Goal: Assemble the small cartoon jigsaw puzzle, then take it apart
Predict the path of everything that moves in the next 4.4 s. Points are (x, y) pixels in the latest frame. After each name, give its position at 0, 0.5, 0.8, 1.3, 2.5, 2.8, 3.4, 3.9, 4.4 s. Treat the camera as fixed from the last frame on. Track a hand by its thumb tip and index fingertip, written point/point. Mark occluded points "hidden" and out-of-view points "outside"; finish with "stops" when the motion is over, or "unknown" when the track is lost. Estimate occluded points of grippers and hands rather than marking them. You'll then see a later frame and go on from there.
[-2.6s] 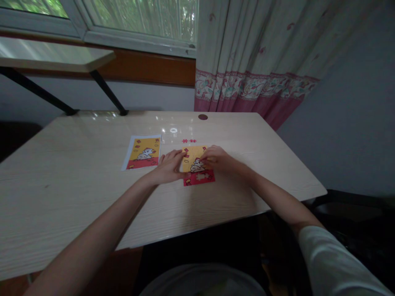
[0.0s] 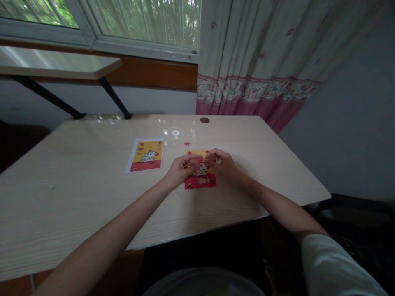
red jigsaw piece: (204, 160) (200, 159) (201, 160) (203, 161) (204, 178) (206, 179) (206, 180) hidden hidden
left hand: (201, 166)/(201, 159) (197, 159)/(195, 158) (198, 160)/(196, 159) (199, 164)/(200, 158) (202, 182)/(203, 179) (202, 183)/(205, 181) (201, 183)/(205, 182) (192, 173)/(196, 166) (189, 178)/(189, 159)
right hand: (205, 161)/(207, 160) (202, 165)/(204, 163) (205, 162)/(206, 161) (208, 162)/(208, 162) (213, 170)/(209, 164) (209, 179)/(210, 174) (208, 179)/(208, 176) (213, 165)/(212, 164) (203, 146)/(200, 145)

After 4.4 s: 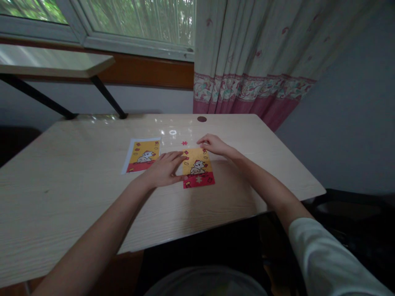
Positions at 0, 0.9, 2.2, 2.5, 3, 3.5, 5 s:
red jigsaw piece: (185, 143) (189, 141) (198, 157) (199, 159) (202, 161) (198, 173) hidden
left hand: (187, 178)/(187, 159) (188, 179)/(187, 157) (198, 161)/(196, 162) (198, 162)/(197, 163) (199, 164)/(198, 166) (192, 169)/(190, 156) (193, 168)/(191, 155)
right hand: (201, 146)/(198, 144) (190, 145)/(187, 144) (204, 161)/(204, 156) (205, 162)/(204, 156) (205, 164)/(203, 159) (201, 177)/(201, 174) (206, 167)/(203, 154)

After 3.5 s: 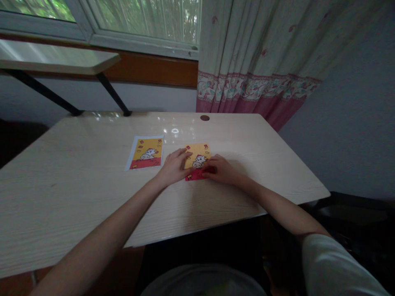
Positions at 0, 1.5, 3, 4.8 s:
left hand: (194, 168)/(192, 155) (195, 167)/(193, 153) (185, 165)/(184, 151) (143, 164)/(147, 155)
right hand: (202, 176)/(203, 173) (208, 166)/(205, 153) (211, 161)/(211, 149) unknown

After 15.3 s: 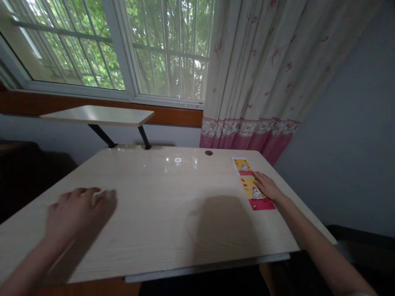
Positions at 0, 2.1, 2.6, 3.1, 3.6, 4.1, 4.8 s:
yellow and red cartoon jigsaw puzzle: (256, 192) hidden (120, 200) (125, 200) (130, 206) (188, 194) (195, 191)
right hand: (255, 181)/(253, 173) (213, 187)/(210, 180) (213, 188)/(210, 180) (213, 187)/(210, 181) (213, 187)/(210, 181) (200, 194)/(201, 184) (202, 197)/(204, 184)

